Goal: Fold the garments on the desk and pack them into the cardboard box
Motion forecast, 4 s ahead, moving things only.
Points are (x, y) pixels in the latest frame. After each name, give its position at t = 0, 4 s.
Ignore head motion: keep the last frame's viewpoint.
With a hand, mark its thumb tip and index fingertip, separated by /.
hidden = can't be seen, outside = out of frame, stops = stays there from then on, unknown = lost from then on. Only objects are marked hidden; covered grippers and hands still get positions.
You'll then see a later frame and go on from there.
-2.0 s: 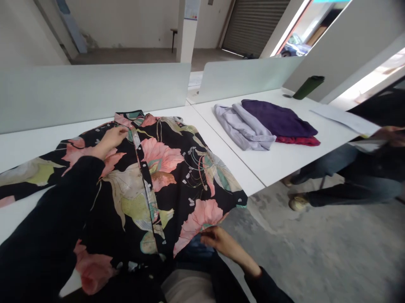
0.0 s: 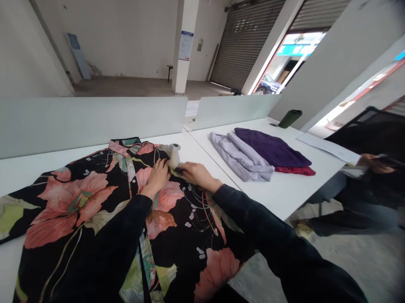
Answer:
left hand: (169, 171)/(170, 162) (119, 161)/(118, 164)
right hand: (186, 170)/(181, 169) (138, 112)/(136, 110)

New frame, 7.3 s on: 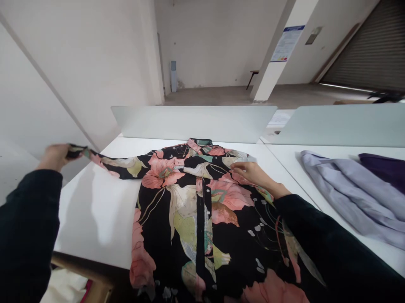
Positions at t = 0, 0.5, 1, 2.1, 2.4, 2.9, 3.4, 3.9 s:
black floral shirt: (202, 210) (207, 214) (203, 210) (202, 208) (202, 210) (205, 215) (206, 215) (208, 221)
right hand: (233, 168)/(229, 170) (243, 147)/(231, 157) (237, 160)/(242, 164) (245, 164)/(242, 162) (247, 168)/(243, 161) (273, 217)/(264, 210) outside outside

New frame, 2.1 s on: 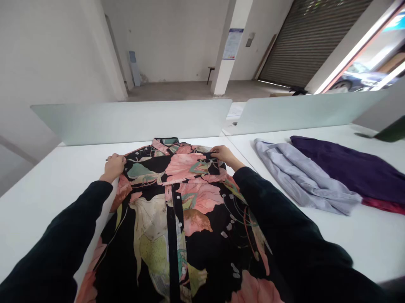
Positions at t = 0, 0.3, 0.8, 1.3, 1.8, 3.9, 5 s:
black floral shirt: (176, 210) (176, 213) (178, 222) (178, 223) (181, 230) (179, 213) (177, 209)
left hand: (125, 161)/(126, 162) (133, 167)/(132, 159) (108, 242)/(112, 224) unknown
right hand: (211, 156)/(209, 155) (213, 161)/(209, 154) (240, 208)/(232, 201) outside outside unknown

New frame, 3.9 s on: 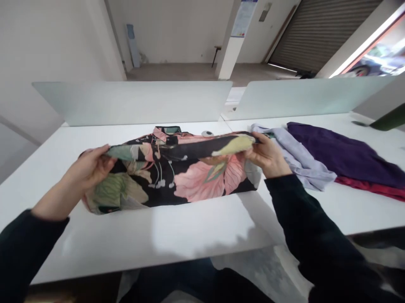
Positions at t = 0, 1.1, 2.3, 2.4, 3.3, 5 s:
black floral shirt: (174, 173) (172, 172) (179, 172) (176, 171) (164, 191) (137, 206)
left hand: (109, 147)/(111, 152) (154, 141)/(158, 135) (105, 176)/(103, 184) (116, 184)/(112, 191) (93, 222)/(101, 210) (103, 222)/(102, 209)

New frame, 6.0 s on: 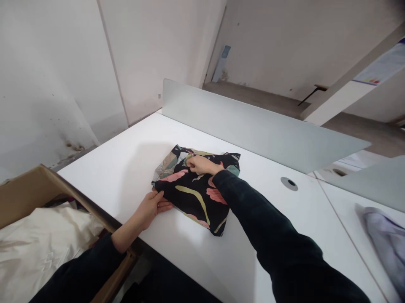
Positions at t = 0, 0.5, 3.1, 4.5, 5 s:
lavender striped shirt: (387, 244) (387, 244) hidden hidden outside
left hand: (165, 192)/(168, 196) (160, 204)/(163, 200) unknown
right hand: (193, 168)/(191, 169) (196, 158)/(193, 152) (44, 297)/(28, 299) unknown

